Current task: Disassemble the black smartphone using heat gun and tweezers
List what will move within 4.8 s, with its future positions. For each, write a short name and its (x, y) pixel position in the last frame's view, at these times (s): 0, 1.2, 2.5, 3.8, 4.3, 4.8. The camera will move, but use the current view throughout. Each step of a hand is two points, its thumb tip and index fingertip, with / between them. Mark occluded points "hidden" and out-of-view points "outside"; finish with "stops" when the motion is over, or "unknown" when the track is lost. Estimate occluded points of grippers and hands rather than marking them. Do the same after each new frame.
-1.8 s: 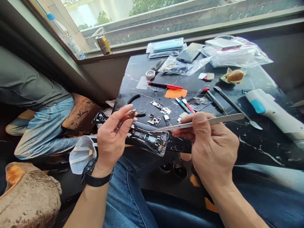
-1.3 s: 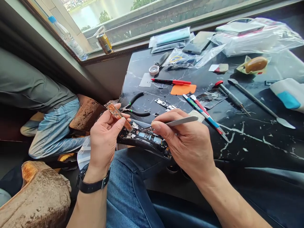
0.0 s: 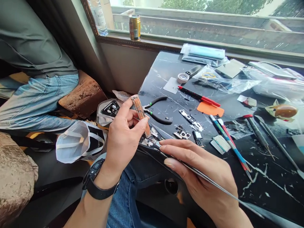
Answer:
long metal tweezers: (207, 179) (186, 190) (201, 132) (196, 129) (189, 123) (196, 128)
left hand: (147, 118)/(140, 97) (143, 117)/(129, 96) (148, 117)/(134, 95) (148, 117)/(140, 99) (148, 117)/(142, 103) (150, 117)/(145, 102)
right hand: (166, 155)/(160, 150) (163, 158)/(152, 155) (170, 129)/(164, 132) (168, 129)/(164, 130) (167, 124)/(164, 129) (166, 132)/(160, 134)

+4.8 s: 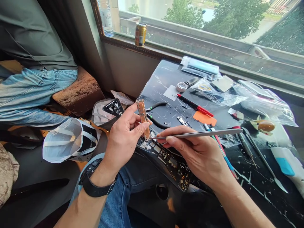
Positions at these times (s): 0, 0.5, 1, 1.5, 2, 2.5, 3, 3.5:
long metal tweezers: (196, 134) (175, 114) (162, 107) (170, 109) (168, 111) (203, 133) (213, 124) hidden
narrow copper-colored circuit board: (143, 118) (143, 118) (144, 119) (144, 119) (145, 119) (142, 118) (136, 116) hidden
left hand: (152, 121)/(148, 106) (152, 122)/(148, 103) (151, 123)/(148, 103) (151, 124)/(149, 105) (152, 121)/(148, 104) (149, 120)/(145, 104) (141, 112)/(136, 106) unknown
right hand: (167, 136)/(160, 137) (153, 127)/(153, 137) (150, 117)/(150, 125) (153, 119)/(155, 129) (155, 117)/(157, 129) (168, 134)/(165, 138) (190, 130)/(186, 153) unknown

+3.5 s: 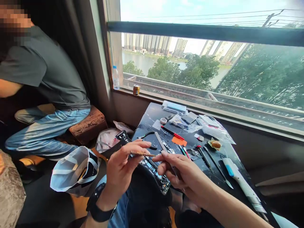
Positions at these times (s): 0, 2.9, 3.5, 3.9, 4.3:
long metal tweezers: (165, 151) hidden hidden (173, 141) (190, 139)
narrow copper-colored circuit board: (142, 154) outside hidden hidden hidden
left hand: (142, 153)/(144, 152) outside (50, 134)/(54, 135) (131, 184)/(137, 175) (129, 165)/(136, 146)

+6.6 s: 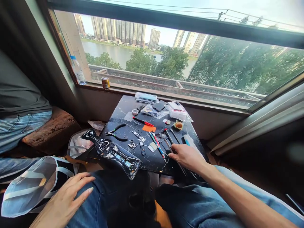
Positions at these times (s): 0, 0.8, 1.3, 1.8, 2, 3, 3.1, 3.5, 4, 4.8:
brown egg snack in a wrapper: (178, 125) (178, 125) (178, 125) (176, 123) (186, 117) hidden hidden hidden hidden outside

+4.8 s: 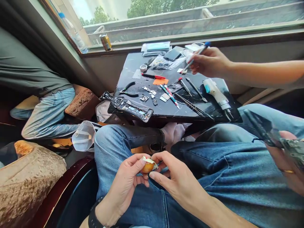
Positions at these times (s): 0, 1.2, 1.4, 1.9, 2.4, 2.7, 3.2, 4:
brown egg snack in a wrapper: (148, 166) (146, 167) (146, 165) (146, 160) (145, 159) (146, 161) (145, 161) (147, 160)
left hand: (148, 158)/(150, 158) (149, 148)/(147, 163) (147, 147)/(148, 160) (147, 153)/(152, 159) (151, 155)/(150, 156) (152, 159)/(150, 156) (152, 159)/(150, 155) (149, 162)/(144, 153)
right hand: (151, 175)/(151, 164) (153, 156)/(155, 167) (152, 155)/(154, 165) (152, 157)/(151, 159) (157, 160)/(153, 160) (157, 161)/(154, 161) (157, 159)/(153, 160) (152, 161)/(153, 167)

